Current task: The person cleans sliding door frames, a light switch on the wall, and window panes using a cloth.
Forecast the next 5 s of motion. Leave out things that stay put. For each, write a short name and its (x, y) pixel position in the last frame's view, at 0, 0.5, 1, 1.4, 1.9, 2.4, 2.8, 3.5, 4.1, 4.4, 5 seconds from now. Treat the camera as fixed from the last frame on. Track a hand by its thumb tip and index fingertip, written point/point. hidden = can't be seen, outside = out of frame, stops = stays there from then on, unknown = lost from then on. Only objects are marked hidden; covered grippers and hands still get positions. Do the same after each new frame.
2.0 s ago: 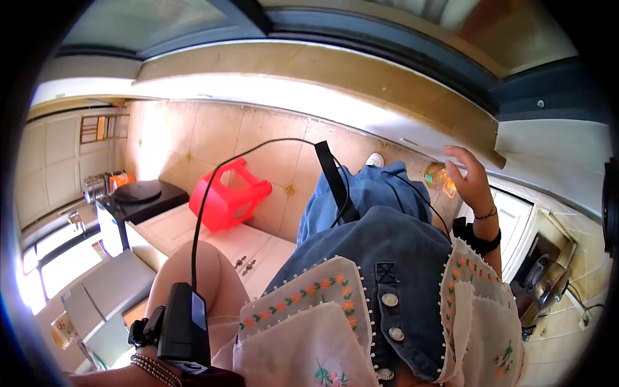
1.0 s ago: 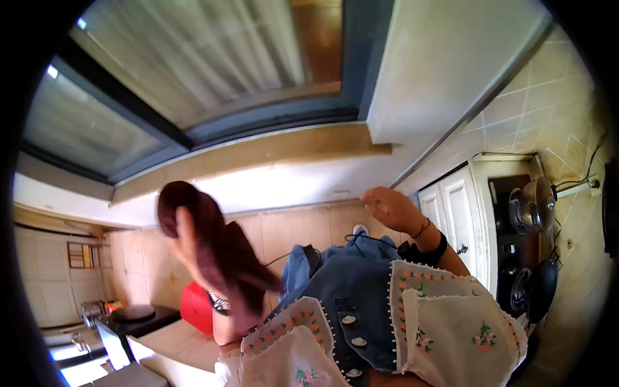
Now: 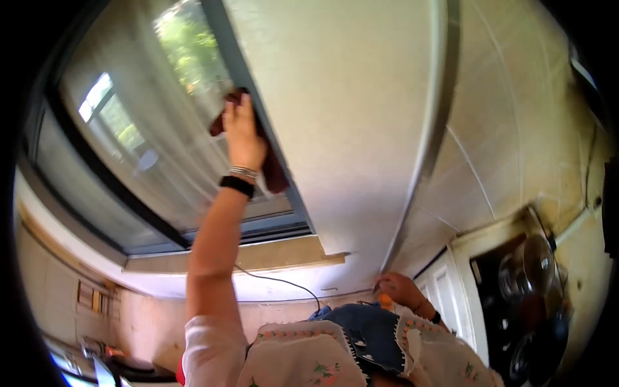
maroon cleaning cloth: (253, 134) (273, 171) (258, 107) (275, 152) (279, 172) (277, 171) (268, 169) (249, 129) (179, 135) (142, 125) (157, 159)
left hand: (263, 132)/(262, 98) (268, 164)/(275, 143) (252, 102)/(251, 68) (262, 150)/(275, 122) (268, 169)/(283, 148) (269, 168)/(284, 149) (271, 170)/(285, 154) (258, 124)/(261, 99) (177, 141)/(167, 120) (132, 135)/(113, 124) (145, 174)/(127, 161)
right hand: (387, 289)/(387, 285) (370, 286)/(371, 280) (360, 271)/(360, 266) (458, 234)/(457, 230) (472, 300)/(483, 307) outside (278, 251)/(279, 242) (255, 196)/(247, 174) (186, 166)/(176, 144) (143, 143)/(128, 131) (164, 177)/(146, 167)

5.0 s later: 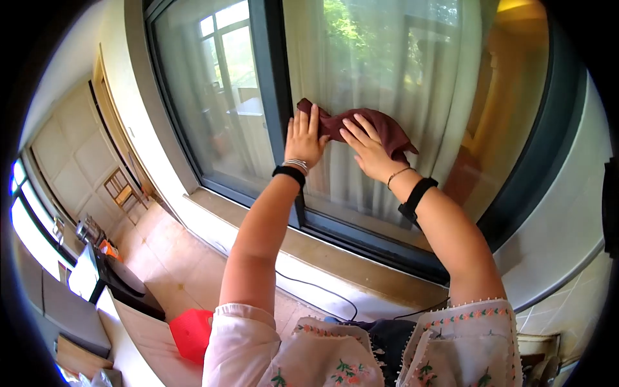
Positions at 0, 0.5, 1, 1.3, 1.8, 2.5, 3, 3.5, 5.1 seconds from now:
maroon cleaning cloth: (358, 128) (466, 52) (423, 29) (360, 19) (349, 108) (462, 60) (428, 18) (379, 1) hidden
left hand: (323, 131)/(311, 100) (470, 69)/(462, 34) (397, 31)/outside (331, 43)/(307, 20) (328, 134)/(306, 110) (460, 69)/(455, 38) (399, 23)/outside (328, 24)/outside unknown
right hand: (353, 152)/(341, 126) (483, 81)/(488, 54) (423, 44)/(420, 17) (345, 34)/(337, 10) (342, 132)/(330, 104) (466, 75)/(478, 54) (422, 30)/(432, 5) (339, 27)/(341, 2) unknown

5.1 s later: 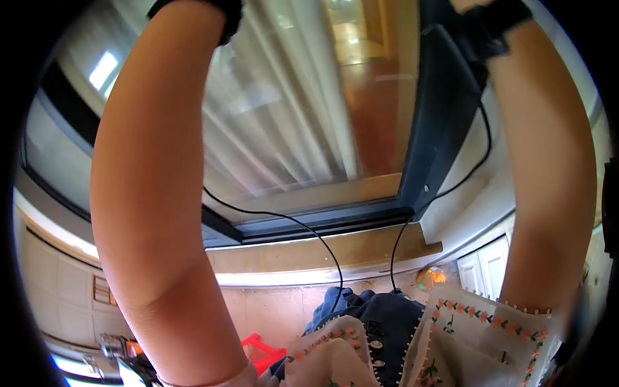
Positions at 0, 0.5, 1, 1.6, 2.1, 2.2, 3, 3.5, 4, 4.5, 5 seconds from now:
maroon cleaning cloth: hidden hidden (490, 24) (373, 39) (334, 154) (329, 165) (305, 182) (257, 190) (229, 143) (320, 92) (364, 122)

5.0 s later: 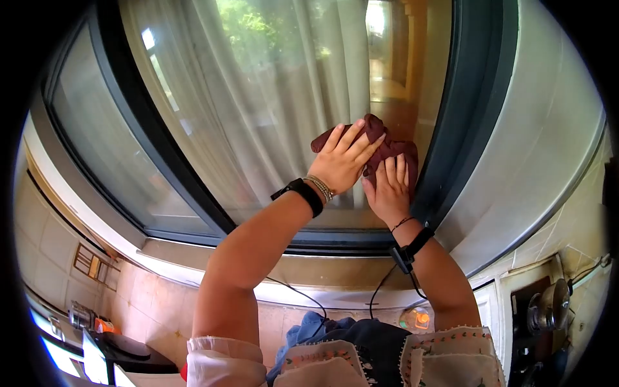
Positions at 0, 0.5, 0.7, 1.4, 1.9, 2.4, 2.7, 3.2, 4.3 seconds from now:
maroon cleaning cloth: (375, 150) (350, 61) (294, 13) outside hidden hidden hidden outside outside
left hand: (364, 160)/(383, 135) (326, 67)/(338, 30) (259, 32)/outside (191, 7)/outside unknown
right hand: (367, 178)/(380, 158) (342, 86)/(353, 54) (291, 44)/(292, 6) outside unknown

